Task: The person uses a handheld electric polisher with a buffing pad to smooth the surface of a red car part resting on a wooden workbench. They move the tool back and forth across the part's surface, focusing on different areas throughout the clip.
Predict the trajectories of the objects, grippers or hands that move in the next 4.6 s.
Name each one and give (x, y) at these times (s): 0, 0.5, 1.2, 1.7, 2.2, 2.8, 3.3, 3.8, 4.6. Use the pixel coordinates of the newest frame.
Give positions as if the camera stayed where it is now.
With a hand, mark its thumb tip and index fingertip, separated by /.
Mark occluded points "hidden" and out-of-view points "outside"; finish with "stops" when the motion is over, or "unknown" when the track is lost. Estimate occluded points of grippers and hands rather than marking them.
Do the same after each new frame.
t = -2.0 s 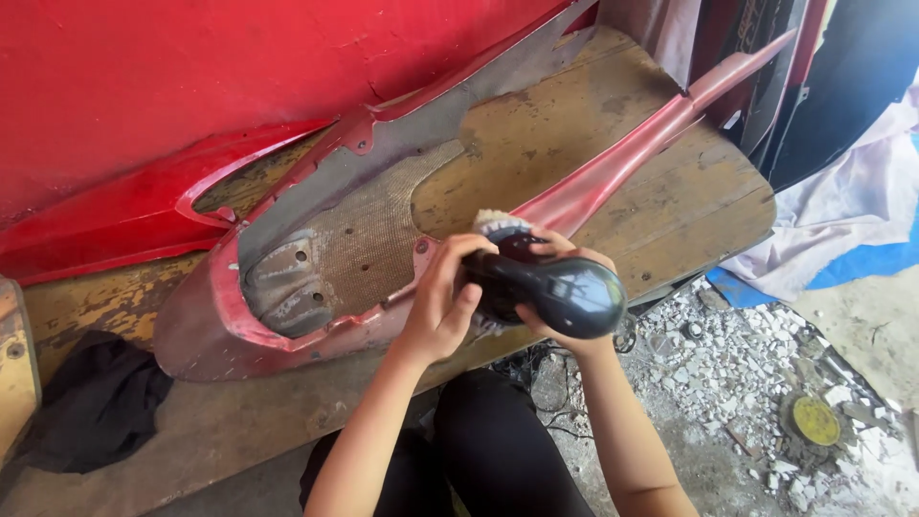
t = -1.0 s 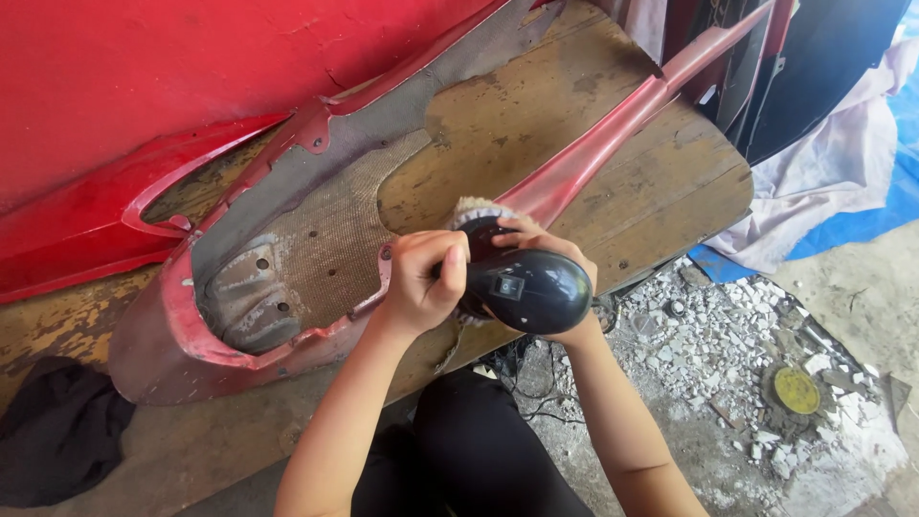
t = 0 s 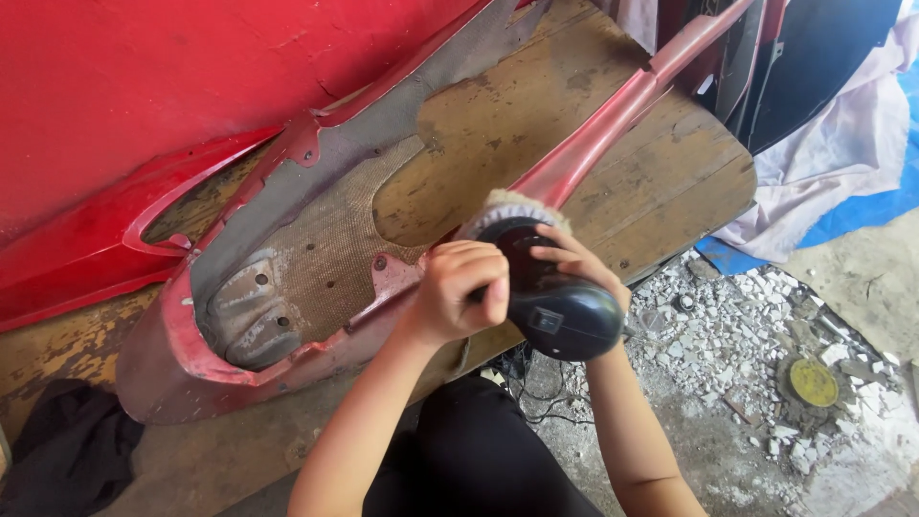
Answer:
black electric polisher with buffing pad: (543, 292) (541, 298) (564, 304) (556, 288) (559, 230) (562, 204) (611, 209) (619, 235) (673, 175)
left hand: (507, 278)/(486, 285) (510, 293)/(491, 297) (538, 309)/(526, 304) (519, 277)/(502, 278) (503, 205)/(489, 223) (497, 168)/(490, 190) (562, 176)/(545, 190) (587, 211)/(560, 220) (641, 133)/(616, 147)
right hand: (565, 283)/(563, 265) (553, 296)/(562, 277) (560, 305)/(591, 285) (584, 277)/(580, 262) (551, 231)/(576, 202) (547, 219)/(587, 168) (625, 201)/(641, 175) (636, 235)/(639, 218) (621, 203)/(700, 156)

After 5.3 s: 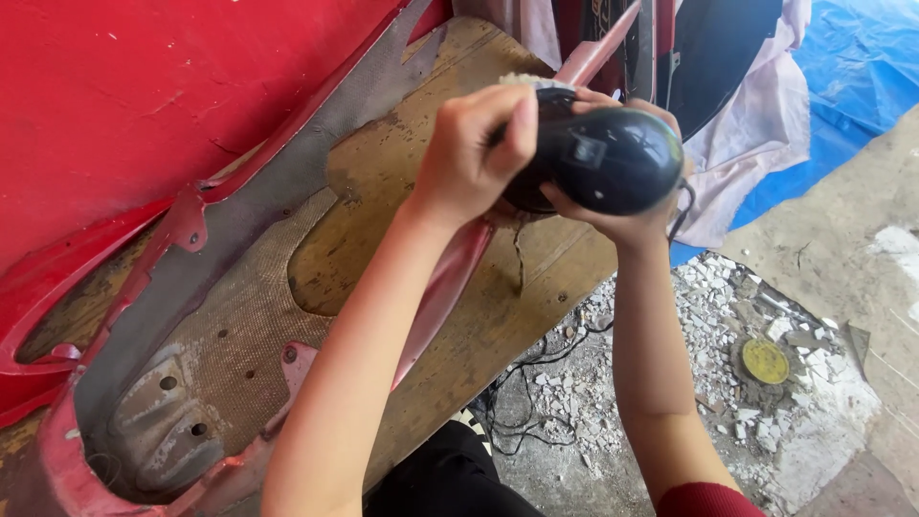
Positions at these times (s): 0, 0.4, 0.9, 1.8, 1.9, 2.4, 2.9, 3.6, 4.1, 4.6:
black electric polisher with buffing pad: (583, 158) (634, 205) (619, 168) (608, 224) (583, 207) (561, 237) (587, 84) (594, 33) (633, 20) (695, 47)
left hand: (535, 113)/(528, 137) (627, 187)/(621, 184) (604, 129)/(580, 151) (595, 215)/(566, 217) (560, 188)/(540, 195) (525, 234)/(502, 237) (530, 21)/(522, 57) outside/(520, 14) outside outside
right hand: (545, 198)/(602, 116) (590, 225)/(668, 175) (577, 198)/(671, 118) (567, 242)/(642, 194) (548, 239)/(628, 172) (561, 251)/(590, 203) (565, 115)/(607, 37) (576, 75)/(614, 1) (606, 61)/outside (646, 85)/(707, 6)

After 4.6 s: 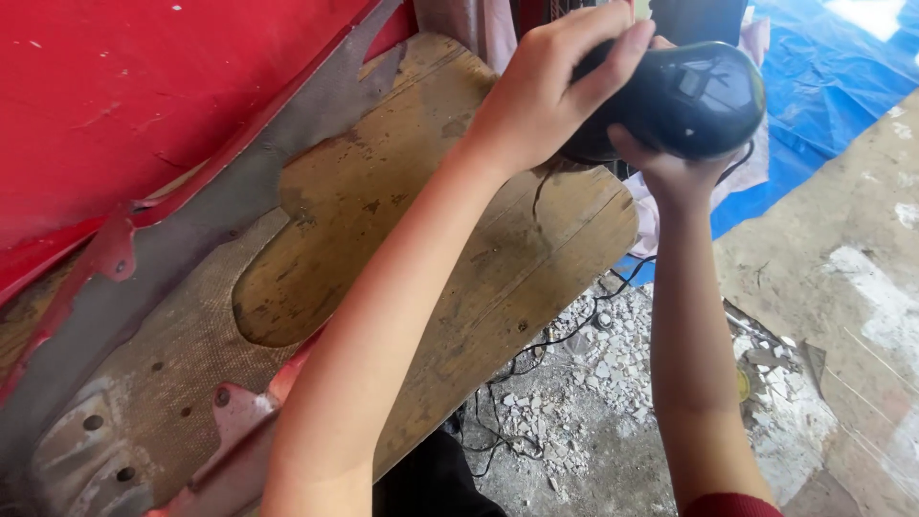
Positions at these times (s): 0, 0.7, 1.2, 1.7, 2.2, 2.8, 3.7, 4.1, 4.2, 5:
black electric polisher with buffing pad: (655, 106) (560, 197) (485, 257) (445, 350) (420, 383) (389, 397) (355, 369) (334, 438) (334, 455) (266, 416)
faded red U-shaped body panel: (204, 336) (204, 336) (204, 336) (204, 336) (204, 336) (204, 336) (242, 365) (266, 398) (272, 406) (265, 394)
left hand: (651, 37)/(657, 38) (515, 150)/(533, 148) (417, 231)/(433, 223) (378, 327)/(382, 328) (354, 371)/(361, 365) (313, 391)/(327, 374) (291, 422)/(296, 424) (296, 469)/(315, 469) (297, 483)/(318, 476) (183, 440)/(204, 433)
right hand: (610, 134)/(669, 63) (528, 221)/(572, 154) (474, 280)/(501, 216) (424, 386)/(454, 308) (404, 409)/(434, 335) (380, 422)/(412, 343) (348, 391)/(363, 334) (325, 462)/(341, 385) (329, 480)/(335, 399) (309, 432)/(280, 359)

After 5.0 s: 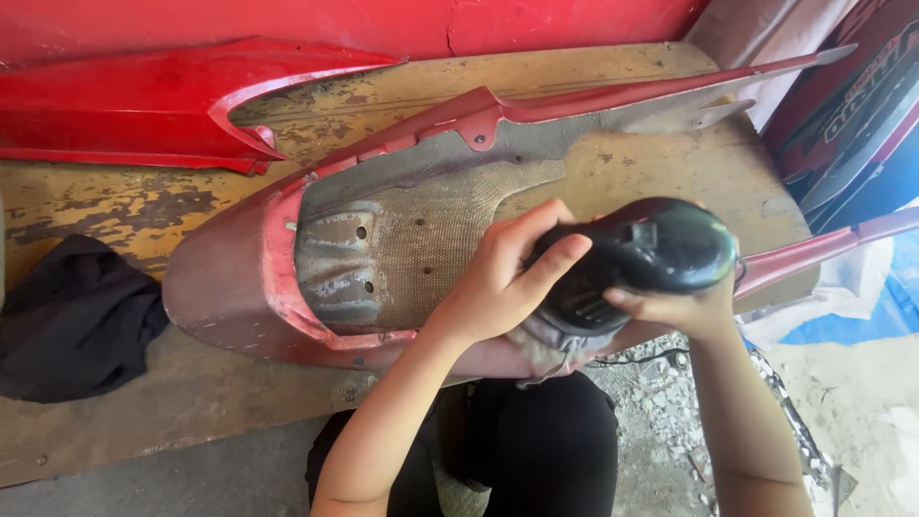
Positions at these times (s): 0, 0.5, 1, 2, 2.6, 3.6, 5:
black electric polisher with buffing pad: (620, 266) (638, 310) (604, 344) (502, 383) (506, 402) (463, 380) (410, 383)
left hand: (583, 243)/(565, 247) (602, 285)/(576, 290) (546, 312)/(525, 323) (419, 377)/(425, 379) (416, 400)/(427, 391) (372, 379)/(388, 372) (320, 382)/(338, 381)
right hand: (607, 298)/(627, 227) (610, 348)/(662, 252) (570, 373)/(642, 298) (484, 419)/(517, 336) (498, 401)/(528, 352) (459, 382)/(498, 335) (410, 395)/(431, 339)

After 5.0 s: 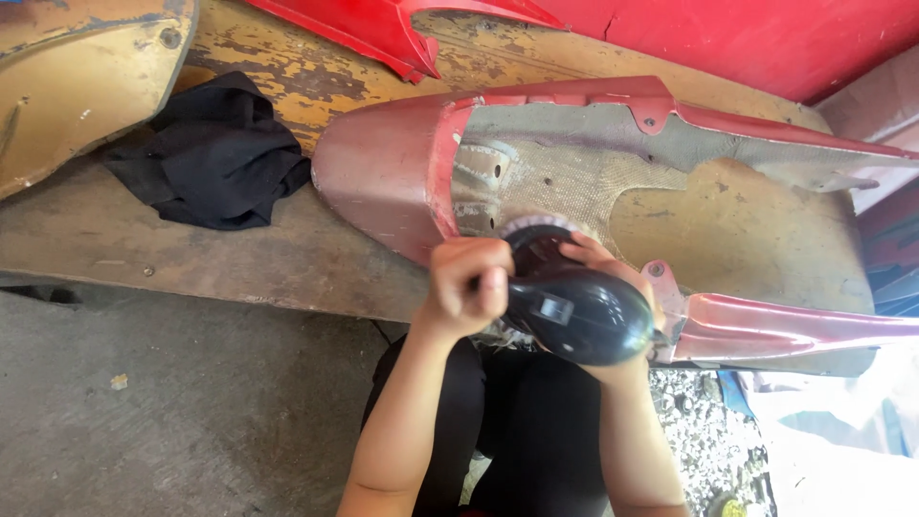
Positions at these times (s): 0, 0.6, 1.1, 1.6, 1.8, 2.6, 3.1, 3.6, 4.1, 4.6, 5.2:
black electric polisher with buffing pad: (566, 299) (543, 278) (509, 251) (515, 250) (528, 264) (476, 233) (482, 224) (431, 230) (369, 226) (358, 205) (382, 165)
left hand: (507, 265)/(495, 278) (478, 250)/(472, 262) (425, 224)/(442, 235) (445, 224)/(443, 242) (464, 234)/(457, 252) (384, 212)/(405, 225) (404, 193)/(409, 211) (312, 201)/(362, 218) (236, 226)/(297, 241) (232, 212)/(284, 223) (258, 151)/(304, 149)
right hand: (539, 316)/(593, 269) (510, 313)/(554, 245) (489, 290)/(534, 208) (490, 284)/(535, 210) (499, 300)/(542, 227) (468, 248)/(502, 192) (474, 244)/(512, 189) (430, 249)/(446, 175) (377, 269)/(371, 179) (372, 247)/(366, 149) (384, 199)/(404, 97)

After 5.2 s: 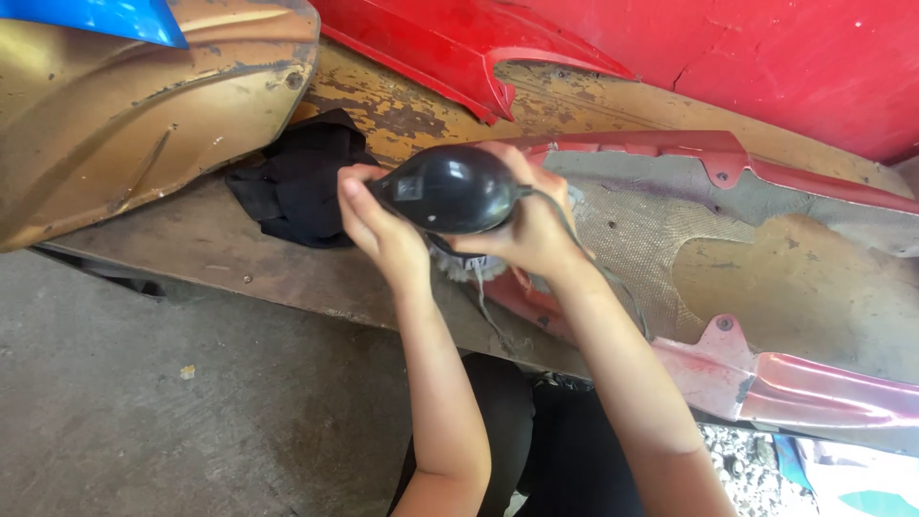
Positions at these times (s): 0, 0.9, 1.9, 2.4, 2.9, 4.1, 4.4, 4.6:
black electric polisher with buffing pad: (451, 204) (450, 228) (436, 173) (447, 186) (425, 175) (426, 144) (434, 187) (484, 181)
left hand: (347, 184)/(383, 183) (332, 190)/(374, 212) (342, 172)/(360, 141) (351, 178)/(367, 149) (341, 180)/(327, 135) (381, 161)/(331, 120) (338, 182)/(353, 148) (379, 156)/(414, 150)
right hand: (450, 234)/(480, 147) (451, 274)/(477, 174) (428, 201)/(458, 118) (438, 220)/(469, 137) (414, 206)/(441, 125) (412, 164)/(451, 84) (427, 221)/(457, 140) (468, 217)/(508, 133)

